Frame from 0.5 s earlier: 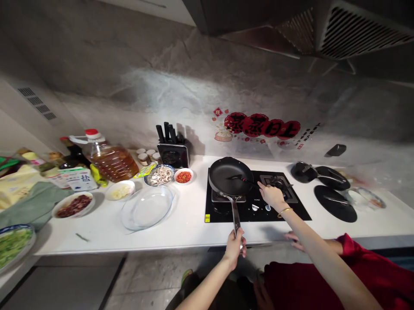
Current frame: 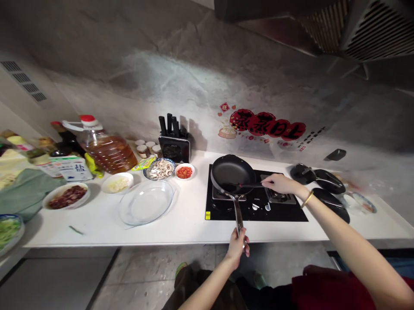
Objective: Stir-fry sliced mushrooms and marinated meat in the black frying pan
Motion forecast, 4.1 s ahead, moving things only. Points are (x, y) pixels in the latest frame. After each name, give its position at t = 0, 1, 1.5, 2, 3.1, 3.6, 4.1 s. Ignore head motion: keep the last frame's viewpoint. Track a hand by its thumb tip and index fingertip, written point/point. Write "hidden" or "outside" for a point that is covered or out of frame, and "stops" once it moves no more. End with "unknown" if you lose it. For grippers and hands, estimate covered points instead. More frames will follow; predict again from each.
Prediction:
black spatula with red mark: (241, 186) (232, 173) (238, 183) stops
pale yellow tissue pack: (12, 169) (12, 169) (12, 169) (12, 169) (2, 163) (18, 165) (18, 165)
left hand: (245, 227)/(243, 231) (244, 225)/(244, 232) (152, 271)/(159, 247) (116, 293)/(114, 281) outside (9, 174)/(18, 173) (6, 174)/(7, 174)
right hand: (262, 184)/(262, 186) (247, 187)/(245, 182) unknown

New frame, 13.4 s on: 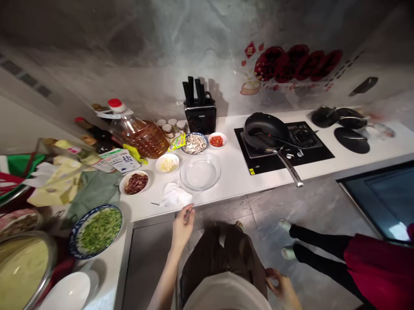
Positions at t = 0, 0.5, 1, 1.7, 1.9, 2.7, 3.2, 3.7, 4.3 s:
smartphone in a light case: hidden hidden (272, 249) (249, 242) (249, 244) (255, 248) stops
left hand: (193, 209)/(192, 204) (227, 219)/(230, 214) (256, 221)/(286, 238) (232, 215)/(267, 236) (233, 216)/(266, 235) (240, 219)/(273, 239) (241, 219)/(275, 242) (241, 218)/(274, 240) (240, 217)/(272, 236)
right hand: (266, 276)/(262, 274) (270, 283)/(268, 281) (281, 298)/(279, 282) (260, 268)/(270, 232) (257, 274)/(269, 234) (266, 263)/(272, 235) stops

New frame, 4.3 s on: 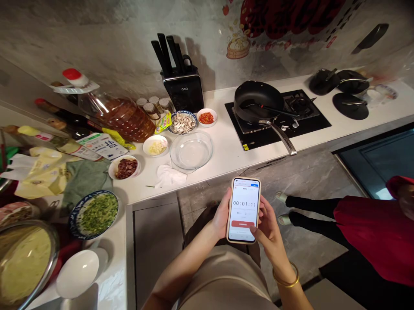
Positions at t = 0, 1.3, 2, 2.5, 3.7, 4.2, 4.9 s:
smartphone in a light case: (244, 210) (245, 212) (245, 211) (246, 211) (248, 211) (279, 249) (270, 242)
left hand: (229, 187)/(261, 200) (230, 188)/(263, 204) (229, 187)/(263, 204) (230, 187)/(262, 201) (238, 191)/(265, 202) (261, 234)/(254, 228) (268, 234)/(265, 233)
right hand: (254, 224)/(261, 198) (256, 227)/(262, 200) (256, 226)/(262, 200) (255, 226)/(262, 199) (249, 228)/(264, 197) (287, 270)/(290, 252) (270, 246)/(264, 235)

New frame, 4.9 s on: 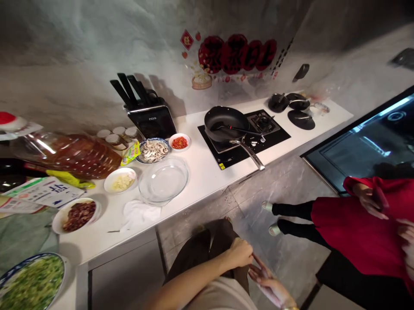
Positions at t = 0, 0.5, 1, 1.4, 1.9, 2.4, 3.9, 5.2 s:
black spatula with red mark: (232, 128) (232, 128) (238, 126) (234, 120) (240, 121) (233, 124) (255, 131) (254, 129)
left hand: (254, 257)/(252, 255) (245, 226)/(247, 228) (256, 160)/(257, 164) (256, 153)/(258, 156) (256, 152)/(260, 156) (257, 151)/(260, 156) (248, 160)/(248, 161) (243, 166)/(243, 167)
right hand: (256, 271)/(250, 259) (276, 180)/(275, 175) (262, 132)/(256, 128) (258, 122)/(255, 115) (266, 117)/(258, 115) (255, 121)/(249, 119) (255, 141)/(253, 143) (265, 136)/(263, 131)

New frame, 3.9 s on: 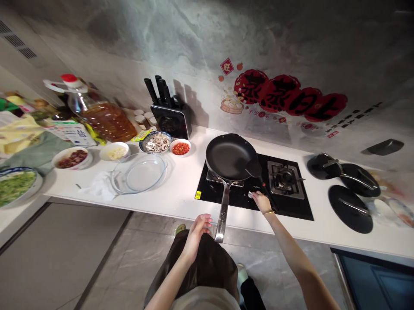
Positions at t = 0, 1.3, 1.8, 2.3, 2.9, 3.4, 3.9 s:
red oil jug cap: (69, 78) (69, 78) (69, 78) (69, 78) (63, 75) (28, 57) (15, 52)
left hand: (204, 216)/(210, 216) (197, 218)/(202, 217) (193, 216)/(198, 216) (98, 175)/(107, 173) (36, 136)/(52, 140) (29, 130)/(47, 135) (23, 138)/(44, 144)
right hand: (252, 194)/(251, 194) (272, 196)/(274, 188) (273, 198)/(278, 185) (156, 126)/(161, 125) (48, 77)/(72, 80) (15, 58)/(32, 66) outside/(17, 55)

